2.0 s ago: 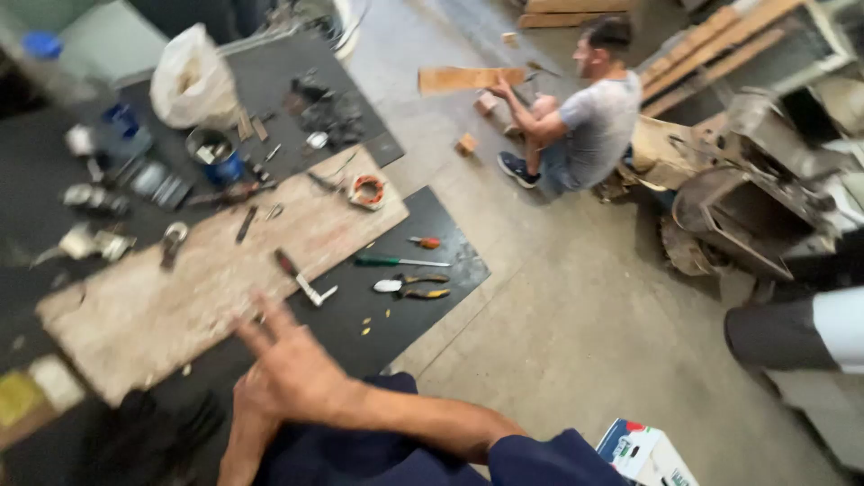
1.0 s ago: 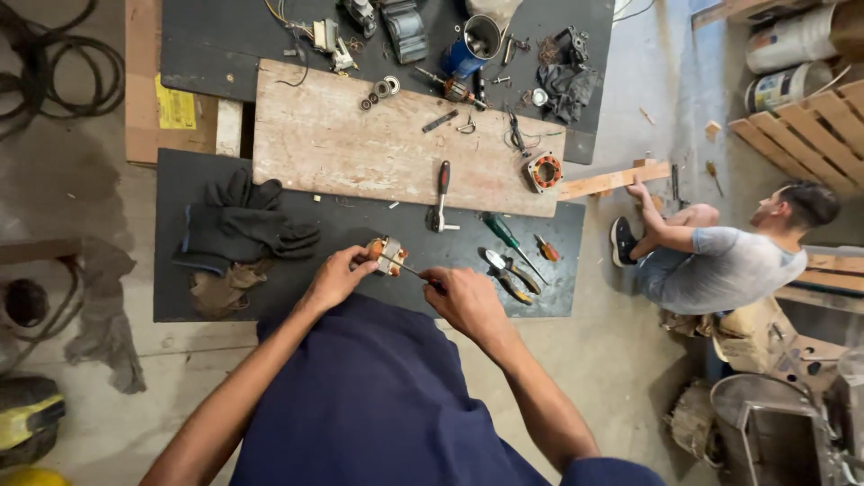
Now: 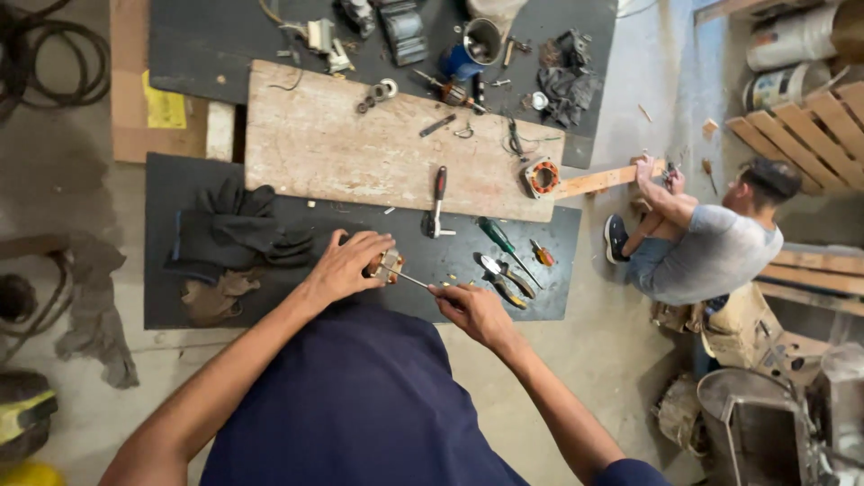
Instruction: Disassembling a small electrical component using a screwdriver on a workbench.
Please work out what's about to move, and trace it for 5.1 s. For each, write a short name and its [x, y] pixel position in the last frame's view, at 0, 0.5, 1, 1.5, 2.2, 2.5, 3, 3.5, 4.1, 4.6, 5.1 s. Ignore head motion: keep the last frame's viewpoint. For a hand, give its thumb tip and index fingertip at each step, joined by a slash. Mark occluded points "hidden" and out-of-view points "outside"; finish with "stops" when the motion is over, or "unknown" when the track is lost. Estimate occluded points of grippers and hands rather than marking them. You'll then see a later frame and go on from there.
small metal motor stator: [387, 266] [393, 267] [401, 267] [390, 270] [379, 265] [362, 259] [367, 263] [364, 262] [368, 269] [370, 274] [373, 275]
red-handled screwdriver: [429, 286] [400, 279] [429, 302] [424, 294] [443, 288] [438, 307] [433, 313] [436, 316] [461, 342] [433, 310] [413, 289]
left hand: [382, 287]/[392, 245] [395, 289]/[401, 252] [406, 288]/[402, 252] [385, 296]/[391, 255] [381, 288]/[373, 250] [363, 277]/[340, 251] [400, 211]/[386, 212] [361, 244]/[355, 243] [410, 233]/[395, 213] [402, 226]/[387, 214] [397, 226]/[391, 215]
right hand: [439, 302]/[435, 295] [408, 302]/[405, 308] [435, 327]/[431, 306] [430, 312]/[424, 302] [447, 302]/[443, 291] [445, 327]/[444, 309] [439, 335]/[439, 320] [440, 340]/[439, 321] [464, 368]/[463, 348] [443, 332]/[440, 316] [423, 303]/[429, 300]

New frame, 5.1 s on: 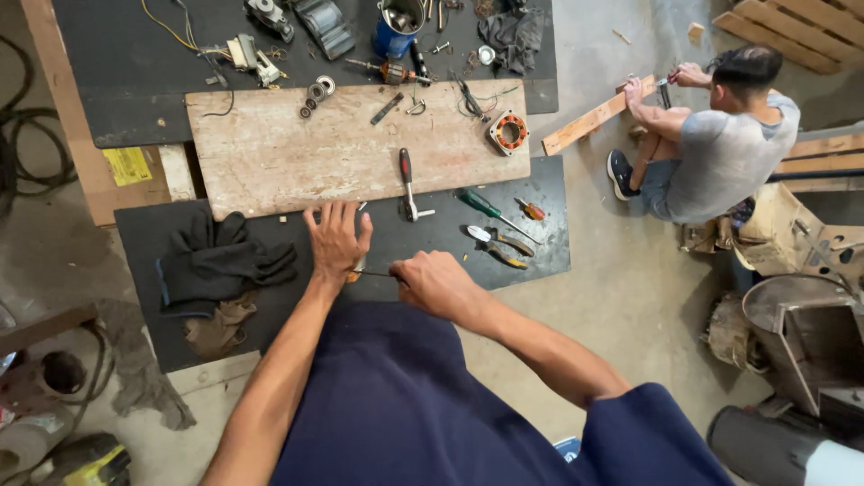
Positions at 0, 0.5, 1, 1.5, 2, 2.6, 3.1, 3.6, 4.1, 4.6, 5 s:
red-handled screwdriver: [391, 275] [377, 264] [363, 253] [360, 255] [386, 280] [364, 262] [373, 301] [390, 279] [361, 248] [354, 300] [357, 302]
left hand: [365, 218]/[358, 209] [363, 214]/[356, 207] [354, 210]/[354, 201] [352, 214]/[349, 196] [347, 208]/[346, 198] [351, 213]/[351, 201] [352, 210]/[355, 197] [350, 212]/[352, 199] [353, 206]/[355, 192] [361, 208]/[364, 200] [363, 208]/[364, 197]
right hand: [403, 287]/[410, 282] [388, 323]/[385, 305] [382, 240]/[374, 242] [378, 239]/[373, 244] [398, 290]/[403, 288] [393, 262]/[376, 262] [387, 322]/[382, 314] [396, 288]/[396, 280] [373, 241]/[368, 239] [368, 323]/[360, 303] [368, 327]/[362, 308]

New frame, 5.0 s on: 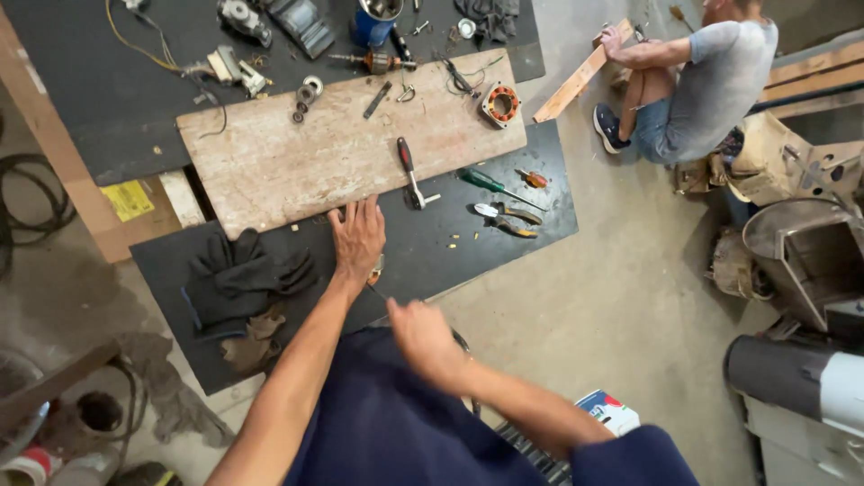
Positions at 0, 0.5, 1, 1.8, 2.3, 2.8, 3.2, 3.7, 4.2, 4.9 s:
small metal motor stator: [375, 270] [373, 273] [372, 243] [383, 232] [355, 255] [356, 259] [355, 257] [360, 247] [348, 263] [327, 285]
red-handled screwdriver: [386, 300] [394, 318] [432, 267] [450, 240] [414, 254] [416, 271] [413, 266] [417, 250] [418, 262] [401, 243]
copper wire coil: hidden hidden [370, 241] [386, 230] [356, 244] [360, 245] [360, 244] [369, 239] [360, 254] [332, 265]
left hand: [376, 208]/[376, 198] [377, 209]/[378, 204] [356, 284]/[343, 268] [401, 249]/[356, 216] [370, 266]/[333, 248] [369, 267]/[338, 243] [369, 267]/[337, 242] [378, 257]/[343, 235] [373, 271]/[332, 259] [329, 274]/[326, 275]
right hand: [402, 322]/[392, 305] [396, 340]/[394, 325] [441, 267]/[428, 263] [459, 256]/[448, 246] [427, 269]/[410, 254] [426, 275]/[412, 265] [423, 280]/[410, 264] [427, 261]/[417, 253] [431, 269]/[442, 270] [461, 230]/[461, 212]

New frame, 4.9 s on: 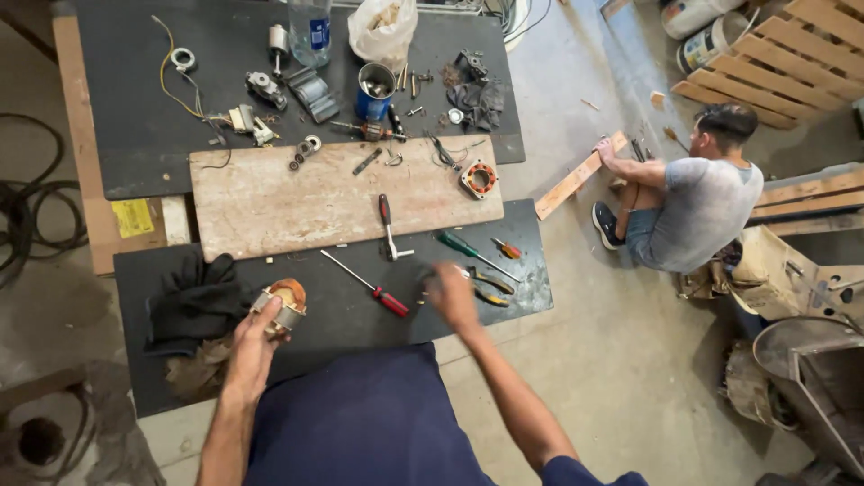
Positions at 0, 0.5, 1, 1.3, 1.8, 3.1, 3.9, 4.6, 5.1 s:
small metal motor stator: [279, 309] [299, 305] [300, 305] [291, 298] [306, 306] [315, 311] [296, 317] [297, 315] [301, 311]
green-handled screwdriver: [473, 254] [473, 254] [453, 242] [480, 232] [380, 332] [379, 307] [329, 337] [344, 329] [349, 317]
copper wire coil: [289, 290] [309, 298] [305, 292] [297, 283] [313, 293] [325, 300] [306, 300] stops
left hand: [282, 297]/[282, 301] [320, 317]/[282, 297] [313, 305]/[284, 291] [292, 295]/[272, 289] [319, 326]/[291, 287] [322, 335]/[311, 288] [314, 330]/[282, 305] [314, 326]/[280, 299] [317, 324]/[284, 295]
right hand: [429, 284]/[431, 266] [496, 242]/[497, 239] [465, 240]/[456, 223] [523, 237]/[527, 226] [397, 369]/[387, 346] [393, 306]/[385, 305] [333, 355]/[330, 334] [347, 347]/[349, 327] [355, 332]/[357, 323]

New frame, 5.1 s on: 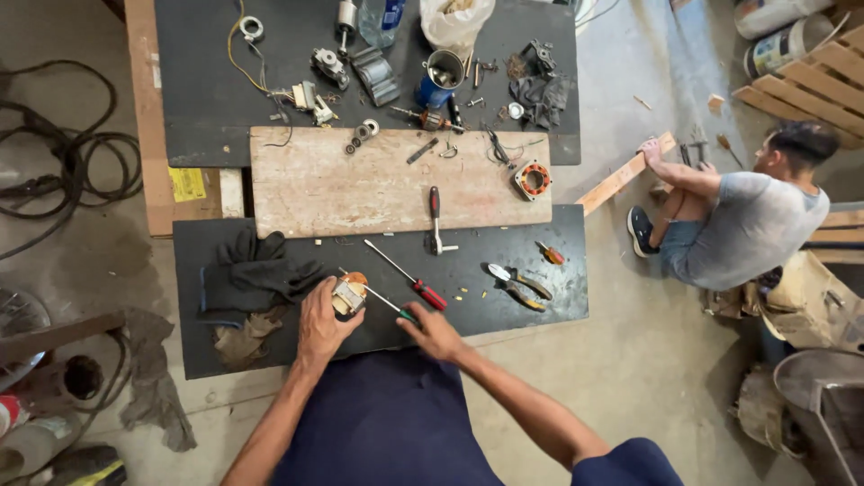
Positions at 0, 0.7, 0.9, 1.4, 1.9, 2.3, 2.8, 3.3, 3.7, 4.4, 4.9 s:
small metal motor stator: [348, 296] [344, 299] [344, 299] [338, 302] [345, 299] [346, 300] [346, 294] [345, 303] [360, 344] [362, 409] [388, 402]
green-handled screwdriver: [396, 308] [393, 308] [391, 304] [381, 313] [383, 309] [391, 299] [392, 279] [420, 286] [415, 303] stops
copper wire coil: [355, 279] [351, 284] [350, 281] [347, 286] [350, 286] [349, 285] [346, 280] [351, 290] [373, 324] [390, 408] [414, 394]
left hand: [362, 310]/[334, 279] [360, 314]/[329, 285] [364, 313]/[328, 287] [357, 316]/[326, 289] [367, 313]/[327, 285] [364, 312]/[329, 284] [366, 304]/[327, 282] [367, 315]/[328, 288] [381, 364]/[357, 310] [391, 434]/[384, 372] [411, 416]/[405, 379]
right hand: [399, 323]/[400, 313] [398, 321]/[407, 317] [399, 318]/[408, 315] [385, 329]/[397, 328] [392, 327]/[405, 322] [402, 312]/[411, 305] [406, 286]/[410, 283] [435, 313]/[439, 300] [380, 332]/[379, 325] [398, 428]/[396, 405] [416, 398]/[412, 395]

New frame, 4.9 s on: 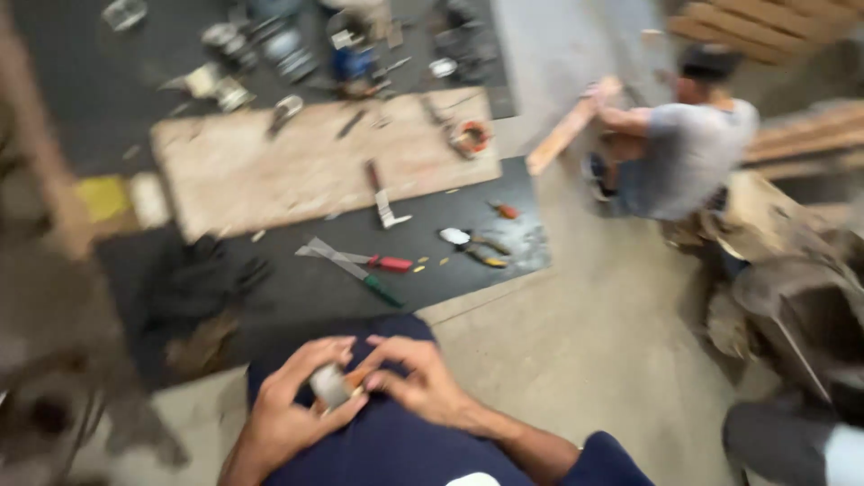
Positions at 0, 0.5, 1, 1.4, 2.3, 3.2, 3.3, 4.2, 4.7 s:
small metal motor stator: [332, 387] [300, 398] [267, 297] [317, 291] [304, 298] hidden hidden hidden hidden
copper wire coil: [360, 374] [394, 333] [423, 253] [426, 278] [382, 265] [353, 237] [352, 254] [350, 272] [357, 295]
left hand: [362, 396]/[349, 361] [326, 402]/[316, 372] [305, 292]/[258, 267] [334, 300]/[316, 269] [378, 279]/[374, 264] [362, 262]/[354, 232] [349, 271]/[345, 241] [336, 268]/[335, 259] [332, 294]/[352, 293]
right hand: [362, 378]/[359, 375] [404, 341]/[405, 348] [442, 252]/[435, 260] [444, 275]/[426, 278] [398, 280]/[387, 282] [366, 245]/[365, 239] [369, 248]/[361, 250] [353, 283]/[353, 277] [392, 275]/[366, 278]

